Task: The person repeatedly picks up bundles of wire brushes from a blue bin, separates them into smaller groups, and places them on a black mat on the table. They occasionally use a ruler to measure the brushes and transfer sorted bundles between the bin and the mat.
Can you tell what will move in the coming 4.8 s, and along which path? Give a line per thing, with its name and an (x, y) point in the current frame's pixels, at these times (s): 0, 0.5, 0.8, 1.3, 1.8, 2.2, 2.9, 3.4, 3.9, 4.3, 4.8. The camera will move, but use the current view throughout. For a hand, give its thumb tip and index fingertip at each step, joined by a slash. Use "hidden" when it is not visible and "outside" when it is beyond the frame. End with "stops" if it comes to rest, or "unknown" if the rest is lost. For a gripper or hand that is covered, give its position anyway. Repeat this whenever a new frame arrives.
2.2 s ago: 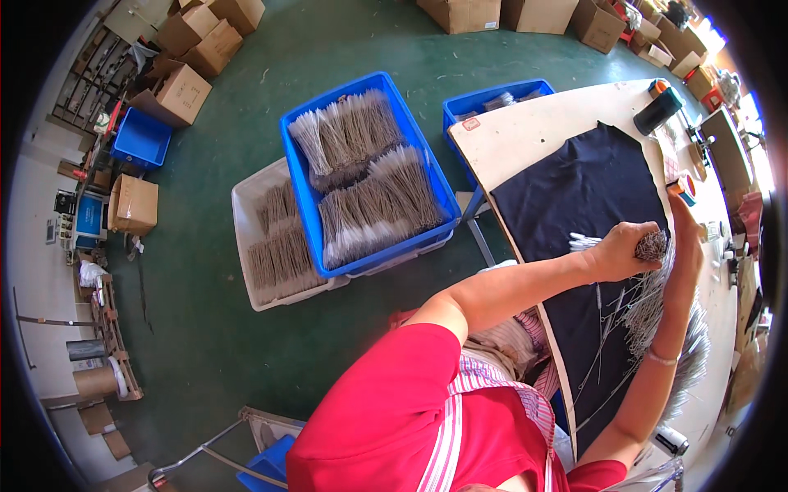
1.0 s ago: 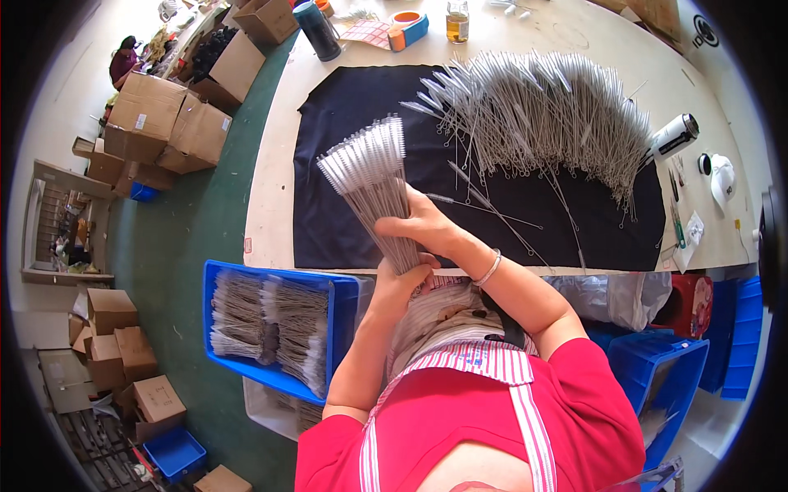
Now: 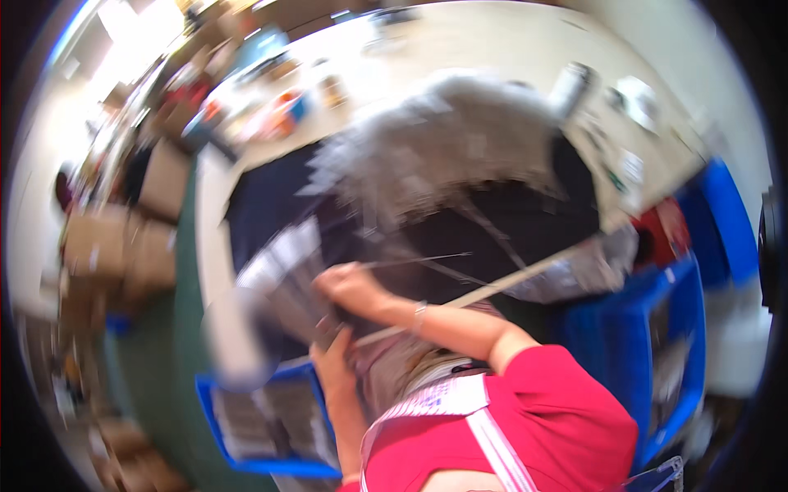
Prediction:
bundle of wire brushes: (293, 289) (296, 288) (297, 277) (308, 270) (304, 287) (273, 336) (282, 350) (314, 391) (318, 375) stops
steel ruler: hidden hidden hidden hidden (568, 116) (338, 286) (326, 314) (326, 314) (326, 314) (322, 311) (320, 310)
single wire brush: hidden hidden hidden hidden hidden hidden (302, 325) (326, 302) (326, 304) (328, 312) (325, 311)
left hand: (347, 331)/(337, 323) (336, 318)/(330, 316) (336, 310)/(331, 310) (345, 309)/(338, 308) (350, 316)/(343, 316) (326, 352)/(313, 353) (340, 370)/(329, 370) (367, 380)/(353, 385) (380, 371)/(365, 376) stops
right hand: (322, 278)/(323, 287) (531, 191)/(526, 194) (603, 209)/(625, 222) (621, 206)/(626, 209) (595, 195)/(590, 198) (390, 318)/(387, 318) (317, 354)/(322, 350) (342, 327)/(350, 326) (342, 330)/(349, 327) (343, 333)/(336, 311) (343, 335)/(335, 314)

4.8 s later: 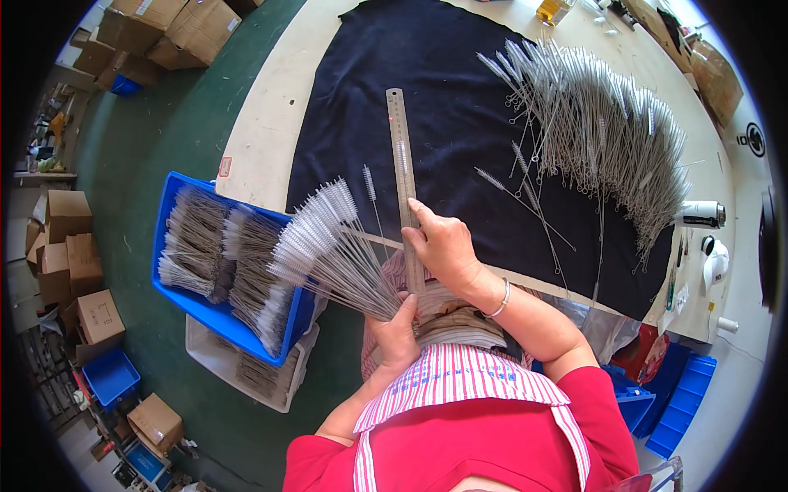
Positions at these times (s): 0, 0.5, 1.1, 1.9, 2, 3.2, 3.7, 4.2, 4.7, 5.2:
bundle of wire brushes: (339, 256) (319, 261) (336, 229) (421, 182) (416, 183) (430, 165) (411, 170) (414, 159) (403, 163) (392, 168)
steel ruler: (405, 187) (406, 184) (403, 182) (656, 312) (655, 313) hidden hidden hidden hidden hidden
single wire brush: (405, 191) (389, 208) (386, 192) hidden hidden hidden hidden hidden hidden hidden
left hand: (412, 296)/(389, 290) (391, 305)/(376, 291) (400, 305)/(390, 275) (450, 266)/(446, 234) (448, 265)/(442, 234) (464, 267)/(463, 238) (436, 255)/(431, 229) (428, 245)/(423, 220) (412, 234)/(407, 215) (409, 234)/(401, 224)
right hand: (407, 231)/(413, 203) (404, 239)/(406, 242) (409, 277)/(411, 285) (632, 338)/(627, 338) (630, 342)/(625, 342) (580, 251)/(581, 208) (452, 188)/(432, 197) (431, 189)/(429, 191) (429, 176)/(422, 182) (419, 172)/(412, 185)

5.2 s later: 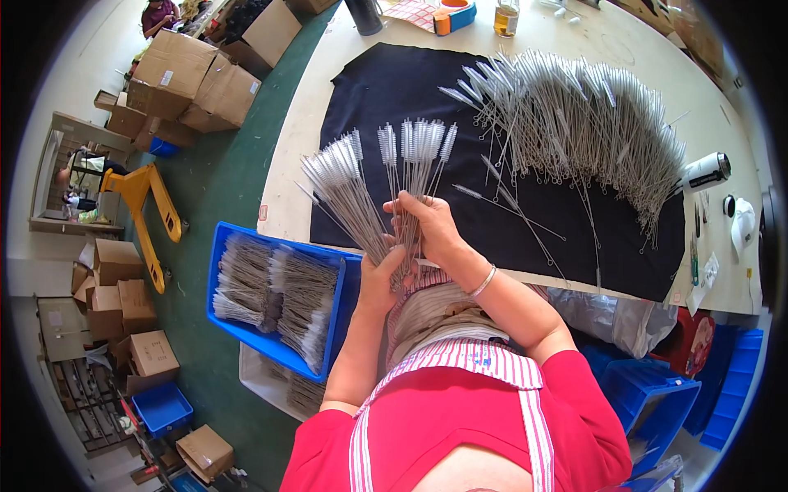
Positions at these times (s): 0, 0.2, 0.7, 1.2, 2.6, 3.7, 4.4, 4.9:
bundle of wire brushes: (379, 197) (374, 199) (378, 195) (395, 195) (420, 192) (443, 190) (449, 229) (415, 201)
left hand: (401, 246)/(396, 240) (397, 246)/(392, 240) (396, 248)/(395, 235) (404, 239)/(399, 227) (434, 236)/(416, 231) (450, 259)/(428, 230) (421, 276)/(413, 259) (404, 266)/(392, 246)
right hand: (399, 197)/(397, 208) (395, 197)/(393, 205) (388, 203)/(387, 203) (438, 173)/(394, 188) (427, 196)/(427, 193) (429, 234)/(413, 205) (440, 181)/(443, 172) (707, 84)/(697, 88)

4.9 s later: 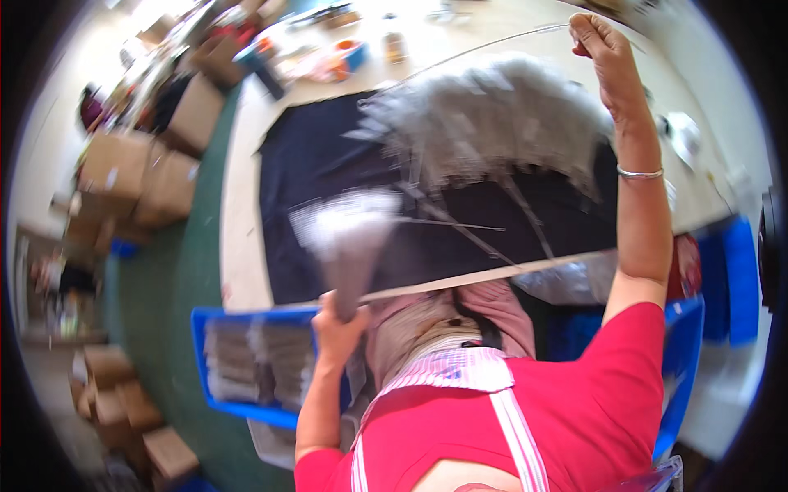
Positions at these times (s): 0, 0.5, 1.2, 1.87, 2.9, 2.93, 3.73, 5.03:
bundle of wire brushes: (348, 246) (300, 205) (405, 245) (368, 255) (298, 166) (302, 165) (304, 164) (301, 178)
single wire brush: (492, 44) (696, 262) hidden hidden hidden hidden hidden hidden
left hand: (358, 306)/(342, 292) (329, 261)/(308, 246) (386, 299)/(371, 292) (359, 312)/(347, 297) (319, 192)/(295, 194) (323, 193)/(294, 195) (335, 178)/(299, 182) (417, 123)/(412, 124)
right hand: (573, 22)/(567, 32) (728, 286)/(727, 289) (495, 163)/(486, 152) (570, 47)/(565, 64) (516, 138)/(517, 132) (498, 144)/(501, 135) (444, 140)/(468, 116) (419, 171)/(424, 134)

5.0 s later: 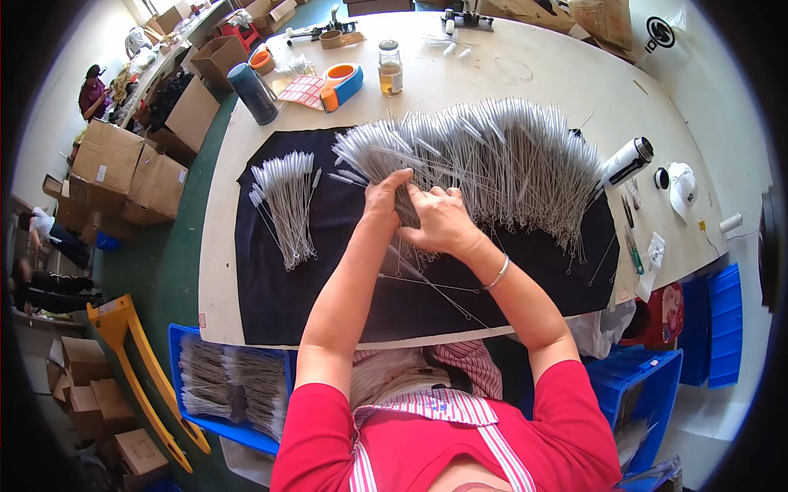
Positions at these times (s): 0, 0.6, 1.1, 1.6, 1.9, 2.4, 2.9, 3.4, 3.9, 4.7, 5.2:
bundle of wire brushes: (392, 182) (372, 181) (304, 161) (344, 179) (288, 202) (230, 256) (285, 291) (302, 308) (314, 315) (297, 321) (321, 324)
left hand: (409, 170)/(405, 169) (389, 173)/(374, 161) (336, 152)/(329, 151) (380, 211)/(368, 191) (337, 217)/(330, 210) (265, 243)/(239, 227) (311, 283)/(323, 273) (307, 345)/(272, 322) (336, 307)/(317, 293) (296, 280)/(276, 273) (392, 396)/(395, 395)
right hand: (404, 225)/(415, 185) (396, 181)/(392, 185) (424, 162)/(413, 175) (355, 75)/(327, 62) (393, 144)/(390, 130) (405, 219)/(405, 215) (318, 345)/(319, 286) (363, 361)/(358, 352) (281, 327)/(300, 268) (206, 307)/(212, 264) (330, 334)/(325, 350)

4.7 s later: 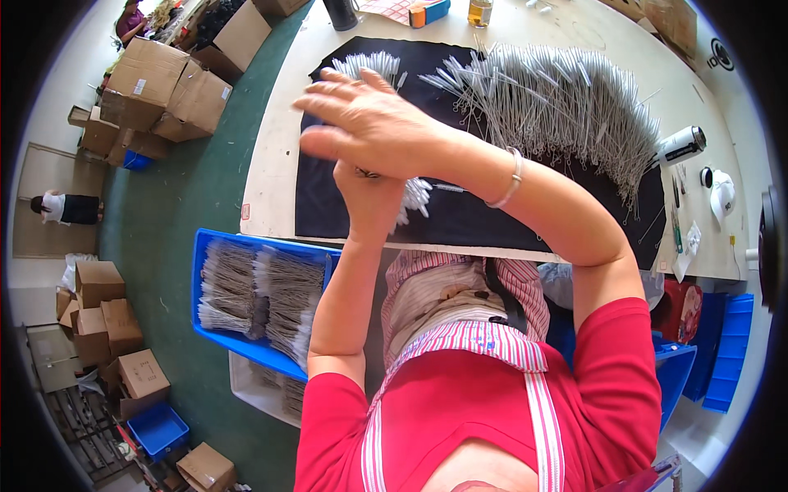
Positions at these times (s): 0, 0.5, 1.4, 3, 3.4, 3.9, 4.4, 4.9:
bundle of wire brushes: (392, 191) (410, 204) (395, 178) (399, 177) (410, 173) (421, 171) (431, 170) (456, 189)
left hand: (401, 145)/(380, 134) (471, 297)/(477, 295) (440, 253)/(437, 237) (434, 240)/(401, 218) (442, 237)/(404, 213) (454, 234)/(418, 216) (455, 243)/(423, 217) (468, 281)/(447, 233)
right hand: (305, 137)/(309, 109) (420, 215)/(404, 237) (420, 179)/(408, 178) (424, 175)/(414, 171) (445, 165)/(432, 166) (468, 156)/(428, 153) (484, 160)/(435, 157) (426, 203)/(412, 175)

